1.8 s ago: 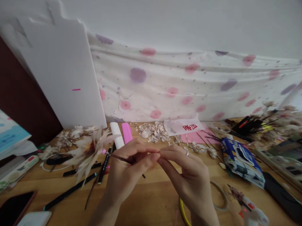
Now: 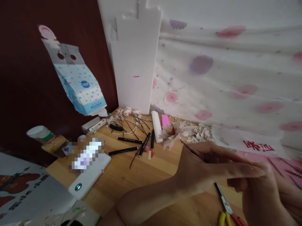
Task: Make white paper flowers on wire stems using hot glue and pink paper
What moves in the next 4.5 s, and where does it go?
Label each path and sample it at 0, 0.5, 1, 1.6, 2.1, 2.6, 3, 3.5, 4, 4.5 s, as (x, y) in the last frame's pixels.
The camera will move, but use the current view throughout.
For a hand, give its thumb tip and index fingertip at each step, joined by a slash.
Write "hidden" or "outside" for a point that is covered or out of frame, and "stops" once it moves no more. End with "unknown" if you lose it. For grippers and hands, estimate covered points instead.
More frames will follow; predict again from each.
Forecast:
white flower on brown wire stem: (176, 134) (176, 128) (177, 125) (170, 137) (165, 144) (169, 132) (172, 118) (174, 120) (163, 147) (165, 153)
left hand: (278, 177)/(252, 167) (262, 165)/(238, 162) (244, 151)/(217, 158) (226, 157)/(217, 167) (219, 155)/(215, 166) (236, 157)/(234, 158) (228, 148)/(197, 157) (233, 158)/(211, 162) (219, 159)/(209, 167) (220, 157)/(212, 167)

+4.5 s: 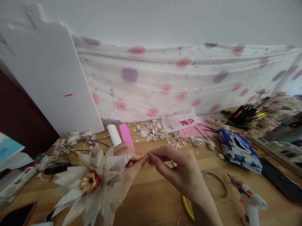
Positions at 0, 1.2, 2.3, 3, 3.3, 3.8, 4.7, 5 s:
white flower on brown wire stem: (93, 182) (102, 143) (96, 142) (102, 142) (114, 137) (119, 138) (123, 136) (118, 131)
left hand: (149, 152)/(144, 165) (157, 151)/(156, 153) (152, 164)/(146, 169) (159, 167)/(157, 168) (162, 165)/(149, 174) (162, 180)/(155, 179) (164, 168)/(167, 174) (153, 146)/(154, 155)
right hand: (151, 158)/(145, 161) (149, 152)/(165, 177) (150, 162)/(163, 170) (153, 166)/(168, 173) (150, 169)/(168, 176) (156, 186)/(168, 182) (160, 183)/(170, 184) (168, 138)/(165, 150)

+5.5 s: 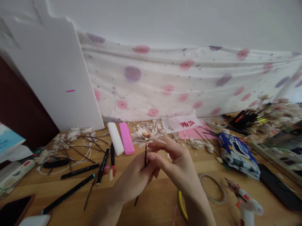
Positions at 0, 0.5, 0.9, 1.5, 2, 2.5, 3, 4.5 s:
white flower on brown wire stem: (147, 137) (165, 136) (165, 138) (158, 132) (162, 138) (160, 132) (158, 130) (153, 124)
left hand: (162, 153)/(157, 169) (164, 154)/(161, 169) (161, 157)/(167, 175) (155, 152)/(162, 166) (160, 152)/(161, 166) (157, 150)/(163, 167) (157, 150)/(161, 162) (148, 145)/(149, 152)
right hand: (147, 153)/(147, 147) (159, 144)/(161, 148) (163, 144)/(162, 150) (163, 144)/(153, 149) (154, 148)/(156, 149) (157, 140)/(153, 147) (157, 142)/(152, 147) (167, 138)/(169, 144)

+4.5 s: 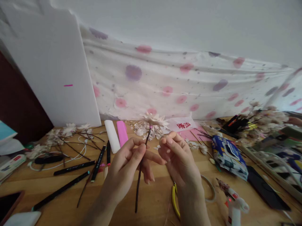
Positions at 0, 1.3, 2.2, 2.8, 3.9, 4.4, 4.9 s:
white flower on brown wire stem: (153, 122) (146, 117) (166, 131) (175, 137) (165, 147) (170, 168) (168, 160)
left hand: (147, 143)/(147, 149) (141, 138)/(141, 149) (160, 149)/(160, 159) (163, 155)/(162, 163) (157, 157)/(166, 164) unknown
right hand: (165, 136)/(167, 143) (168, 131)/(167, 150) (165, 136)/(168, 154) (169, 141)/(160, 143) (163, 153)/(174, 171) (169, 166)/(176, 184) (162, 157)/(175, 174)

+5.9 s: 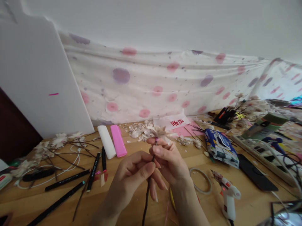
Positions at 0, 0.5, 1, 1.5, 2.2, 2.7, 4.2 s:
white flower on brown wire stem: (157, 133) (159, 132) (158, 133) (156, 131) (155, 132) (162, 140) (127, 126)
left hand: (154, 163)/(161, 168) (151, 160)/(161, 168) (150, 162)/(155, 176) (152, 158)/(160, 167) (154, 157)/(161, 165) (157, 159)/(165, 168) (124, 140)/(131, 155)
right hand: (153, 147)/(147, 143) (156, 140)/(146, 144) (157, 141)/(147, 147) (156, 138)/(145, 144) (151, 139)/(142, 148) (156, 139)/(149, 142) (120, 132)/(124, 140)

